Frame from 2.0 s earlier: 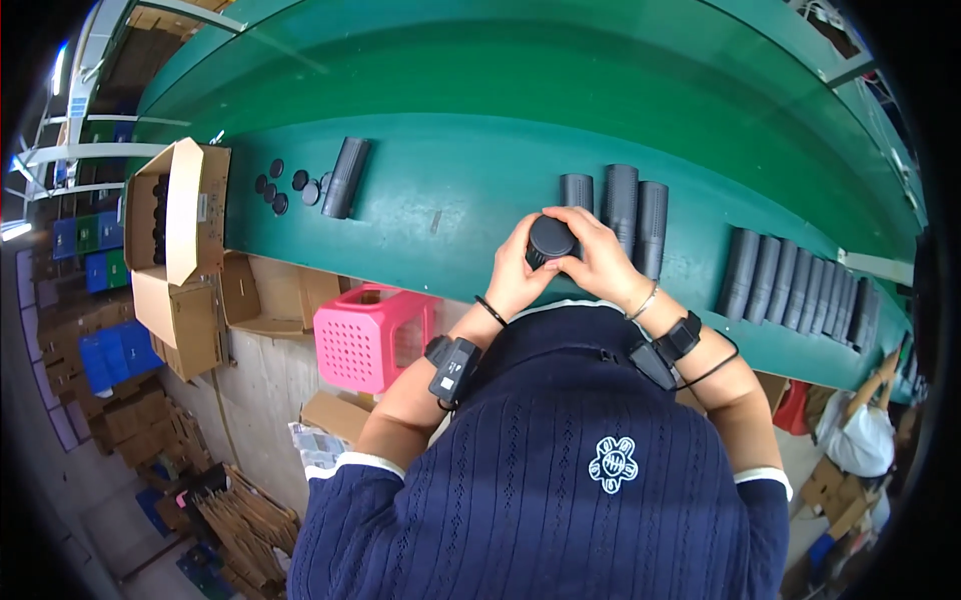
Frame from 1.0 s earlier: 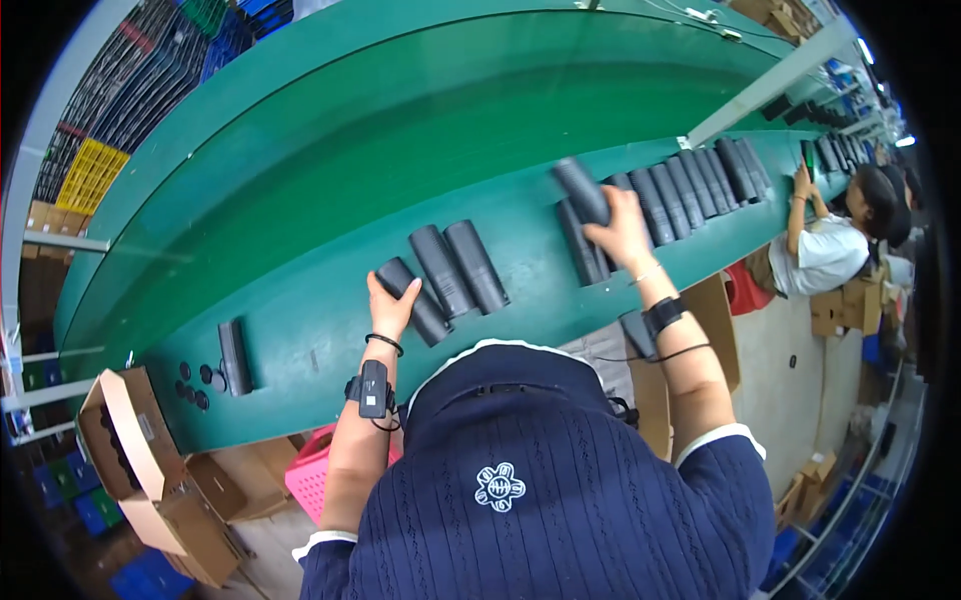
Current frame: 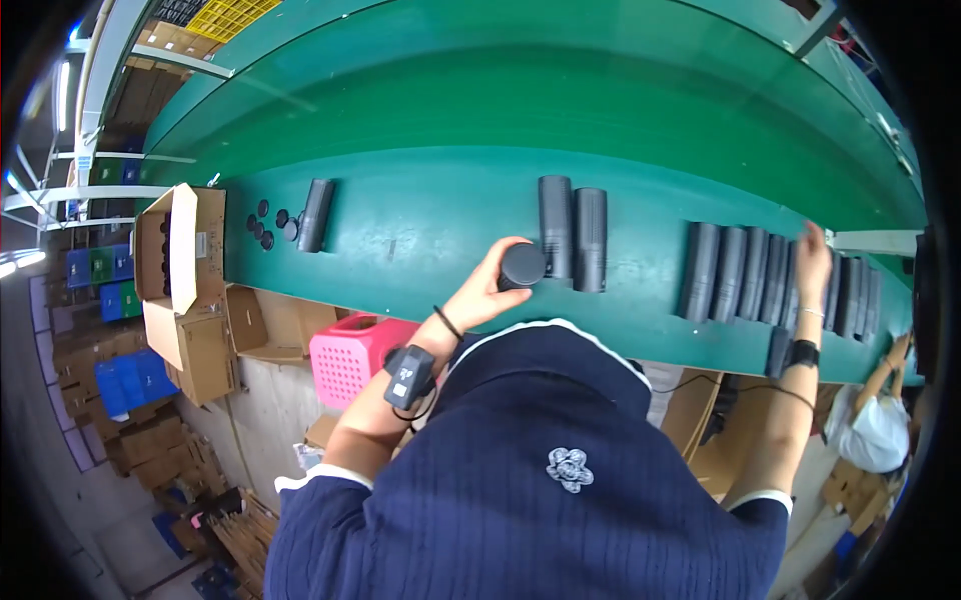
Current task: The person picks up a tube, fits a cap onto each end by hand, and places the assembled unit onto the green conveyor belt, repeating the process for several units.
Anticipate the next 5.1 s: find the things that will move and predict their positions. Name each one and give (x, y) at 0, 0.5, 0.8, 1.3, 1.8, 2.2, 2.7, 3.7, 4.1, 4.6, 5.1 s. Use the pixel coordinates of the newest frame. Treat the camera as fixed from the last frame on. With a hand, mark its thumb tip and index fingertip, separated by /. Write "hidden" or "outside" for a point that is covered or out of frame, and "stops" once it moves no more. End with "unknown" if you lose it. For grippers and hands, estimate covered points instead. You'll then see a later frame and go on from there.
dark grey tube: (830, 291) (830, 291) (830, 291) (830, 291) (830, 291) (876, 296) (874, 297) (870, 297) (870, 299) (868, 298) hidden
dark grey tube: (521, 267) (526, 272) (620, 254) (849, 285) (854, 291) (852, 288) (851, 289) (866, 295) stops
row of dark grey tubes: (778, 279) (778, 279) (778, 279) (778, 279) (798, 284) (801, 282) (806, 284) (827, 282) stops
left hand: (537, 293)/(532, 240) (530, 280)/(526, 243) (510, 207)/(549, 198) (712, 267)/(697, 255) (723, 274)/(707, 253) (723, 273)/(710, 255) (723, 272)/(711, 255) (726, 269)/(715, 253) (736, 268)/(726, 254) (730, 262)/(716, 248) (530, 168)/(509, 159)
right hand: (807, 248)/(811, 234) (533, 263)/(537, 250) (575, 303)/(593, 226) (830, 309)/(855, 300) (834, 318)/(857, 310) (837, 320)/(855, 310) (838, 320)/(855, 312) (761, 349)/(775, 345) (695, 365)/(704, 360) (676, 363)/(684, 355) (641, 277)/(641, 266)

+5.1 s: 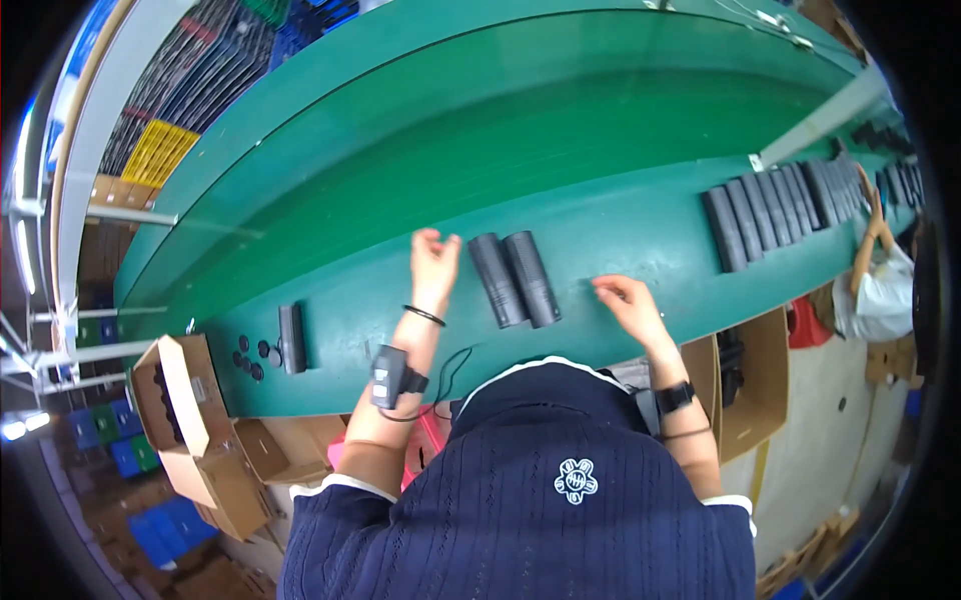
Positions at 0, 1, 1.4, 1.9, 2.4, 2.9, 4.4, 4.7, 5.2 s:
dark grey tube: (497, 280) (513, 317) (509, 312) (503, 318) (503, 318) (501, 321) (492, 313) stops
round black cap: hidden (518, 314) (506, 295) (503, 309) (513, 310) (510, 316) (498, 309) stops
left hand: (465, 235)/(446, 233) (531, 335)/(520, 282) (491, 290)/(500, 271) (521, 339)/(492, 283) (524, 333)/(503, 289) (519, 336)/(506, 288) (501, 318)/(491, 285) (510, 324)/(485, 277) (515, 328)/(494, 287)
right hand: (599, 292)/(596, 282) (533, 306)/(517, 291) (517, 317)/(507, 276) (504, 336)/(498, 284) (510, 338)/(503, 287) (514, 341)/(498, 291) (508, 306)/(490, 285) (498, 327)/(486, 280) (501, 341)/(488, 281)

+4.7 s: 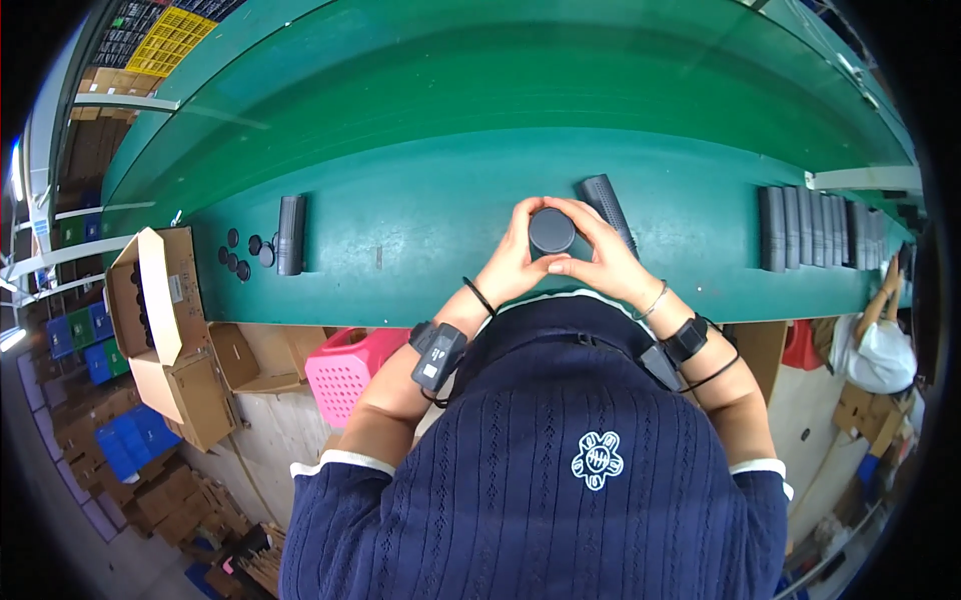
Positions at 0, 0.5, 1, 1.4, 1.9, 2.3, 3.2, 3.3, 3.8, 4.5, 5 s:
round black cap: (551, 229) (557, 232) (554, 237) (558, 230) (553, 231) (556, 228) (551, 241) (553, 244) (540, 202) (562, 226) (568, 225)
right hand: (556, 257)/(552, 201) (556, 274)/(555, 203) (562, 268)/(557, 209) (573, 233)/(557, 205) (557, 256)/(555, 196) (554, 257)/(553, 203) (550, 273)/(547, 211) (555, 280)/(550, 216) (556, 278)/(556, 197) (554, 253)/(559, 202) (557, 257)/(560, 200)

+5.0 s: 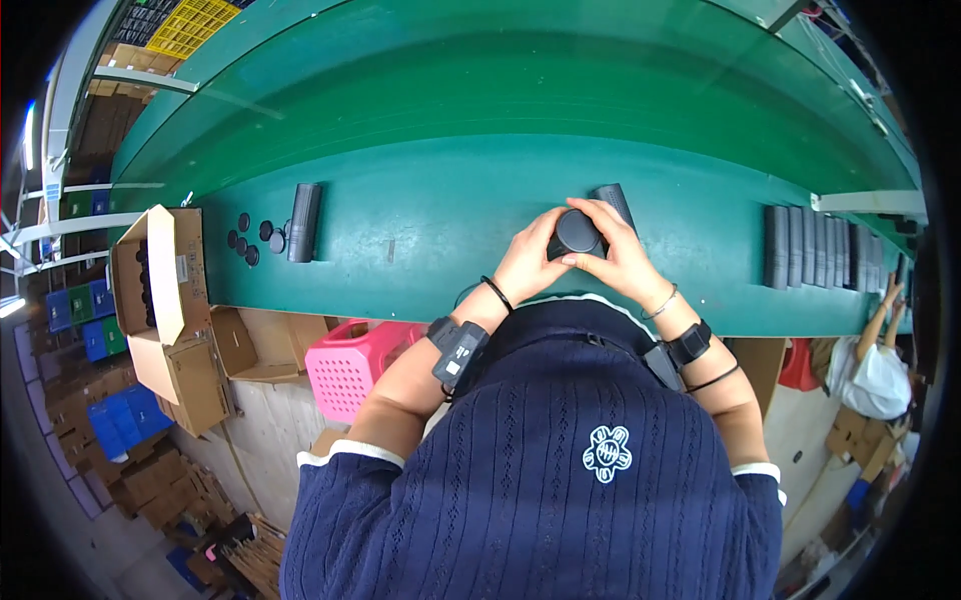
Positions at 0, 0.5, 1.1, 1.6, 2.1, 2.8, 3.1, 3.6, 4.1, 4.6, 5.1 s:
dark grey tube: (574, 235) (578, 231) (581, 234) (548, 247) (558, 259) (560, 257) (563, 252) (552, 254) (571, 227) (443, 260) (319, 300)
round black cap: (580, 229) (584, 223) (583, 226) (550, 244) (559, 256) (562, 254) (563, 249) (554, 251) (570, 217) (447, 222) (311, 271)
left hand: (577, 255)/(566, 207) (580, 249)/(570, 205) (582, 251)/(566, 206) (561, 273)/(544, 220) (569, 278)/(553, 231) (573, 277)/(559, 224) (566, 277)/(557, 222) (567, 280)/(556, 226) (594, 263)/(576, 194) (471, 250)/(439, 206) (325, 291)/(307, 260)
right hand: (568, 260)/(574, 205) (578, 247)/(582, 200) (575, 256)/(575, 197) (561, 278)/(550, 217) (563, 283)/(558, 228) (576, 265)/(562, 228) (563, 286)/(563, 223) (572, 295)/(568, 224) (580, 266)/(581, 207) (507, 206)/(468, 157) unknown

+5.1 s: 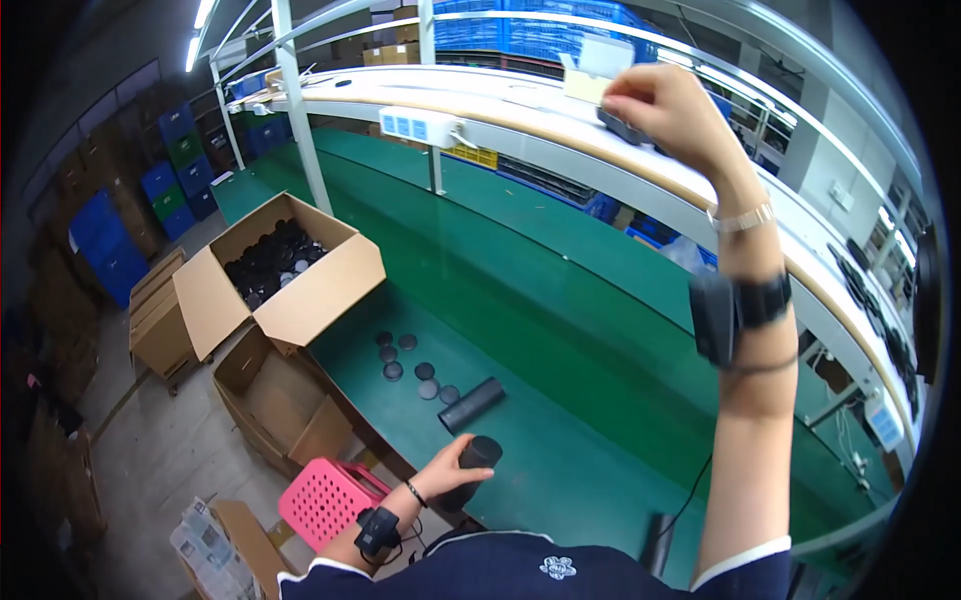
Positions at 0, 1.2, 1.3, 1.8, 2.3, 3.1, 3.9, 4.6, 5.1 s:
dark grey tube: (468, 471) (451, 444) (471, 446) (521, 474) (515, 473) (521, 461) (523, 440) stops
small yellowish blade: hidden hidden (524, 329) (551, 479) (537, 483) (547, 460) (533, 447) stops
round black cap: (483, 450) (439, 417) (464, 420) (535, 452) (534, 448) (536, 435) (540, 419) stops
left hand: (489, 472)/(480, 439) (460, 458)/(457, 421) (477, 462)/(480, 424) (522, 493)/(532, 459) (518, 493)/(527, 458) (525, 478)/(524, 443) (525, 452)/(524, 423) (528, 452)/(532, 424) (530, 454)/(534, 426)
right hand: (608, 106)/(608, 103) (504, 208)/(495, 203) (539, 339)/(530, 330) (553, 484)/(551, 481) (545, 490)/(544, 484) (522, 472)/(538, 449) (539, 453)/(540, 455) (542, 456)/(544, 460) (542, 460)/(545, 463)

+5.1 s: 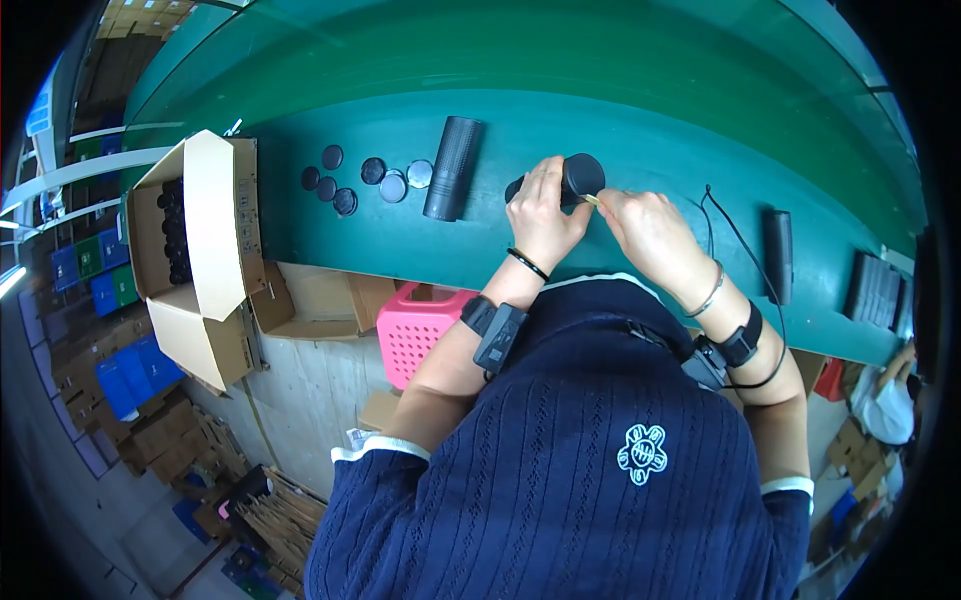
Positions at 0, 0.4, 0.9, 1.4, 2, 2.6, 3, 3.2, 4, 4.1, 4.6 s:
dark grey tube: (556, 183) (565, 176) (561, 193) (555, 203) (522, 205) (511, 223) (472, 240) (453, 268) (421, 310) (416, 312) (459, 266)
small yellowish blade: (592, 198) (623, 179) hidden hidden (653, 77) hidden hidden hidden hidden hidden hidden
round black cap: (584, 174) (613, 162) (617, 170) (644, 169) (644, 169) (644, 169) (655, 155) (631, 162) (457, 169) (431, 173) (315, 197)
round black cap: (345, 201) (345, 201) (345, 201) (345, 201) (345, 201) (345, 201) (345, 201) (345, 201) (345, 201) (343, 206) (511, 130)
left hand: (580, 195)/(561, 156) (606, 186)/(589, 150) (597, 184)/(590, 168) (598, 188)/(595, 184) (556, 196)/(530, 169) (536, 215)/(507, 177) (487, 245)/(458, 199) (470, 267)/(441, 230) (438, 307)/(404, 290) (434, 307)/(401, 290) (481, 270)/(447, 225)
right hand: (604, 210)/(611, 209) (633, 192)/(639, 197) (635, 193)/(636, 194) (640, 188)/(640, 191) (664, 48)/(634, 49) unknown

